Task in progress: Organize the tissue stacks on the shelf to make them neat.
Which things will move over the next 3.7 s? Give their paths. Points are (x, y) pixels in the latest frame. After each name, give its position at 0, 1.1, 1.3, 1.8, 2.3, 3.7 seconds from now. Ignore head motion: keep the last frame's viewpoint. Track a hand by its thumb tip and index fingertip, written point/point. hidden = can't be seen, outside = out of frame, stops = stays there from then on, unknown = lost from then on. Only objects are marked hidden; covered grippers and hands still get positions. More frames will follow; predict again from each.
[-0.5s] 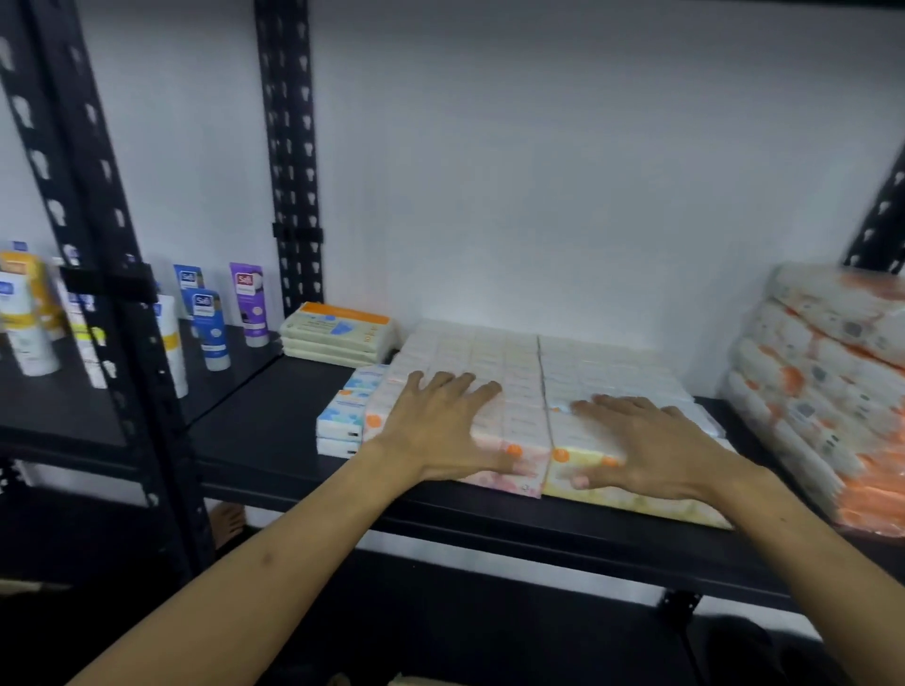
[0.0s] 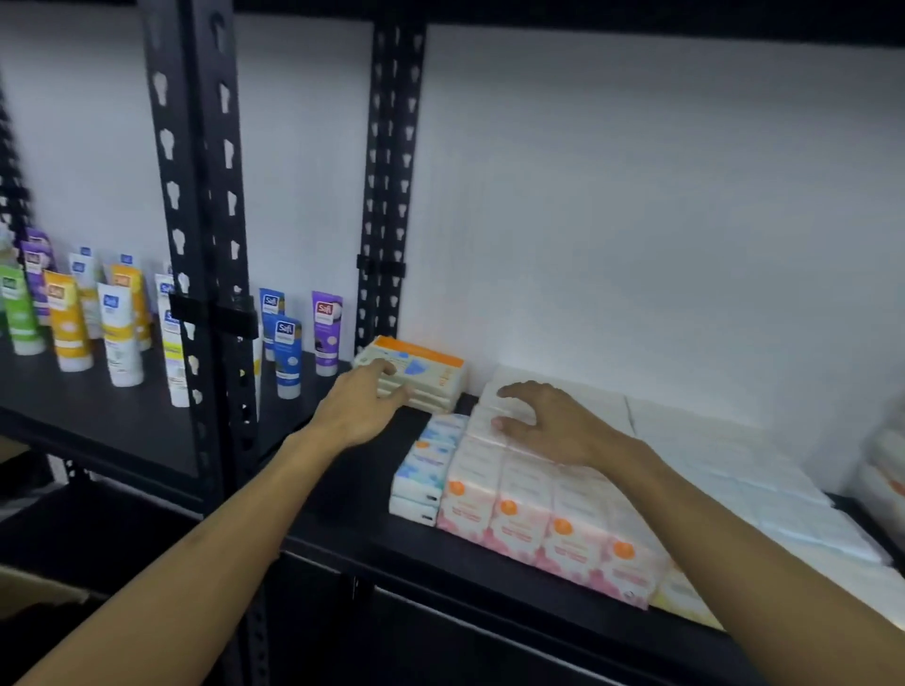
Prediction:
left hand: (408, 388)/(394, 369) (374, 356)/(358, 351) (371, 357)/(359, 354) stops
right hand: (495, 421)/(498, 392) (420, 391)/(429, 349) (419, 401)/(430, 353) (418, 405)/(431, 358) (418, 401)/(430, 354) (422, 407)/(413, 361)

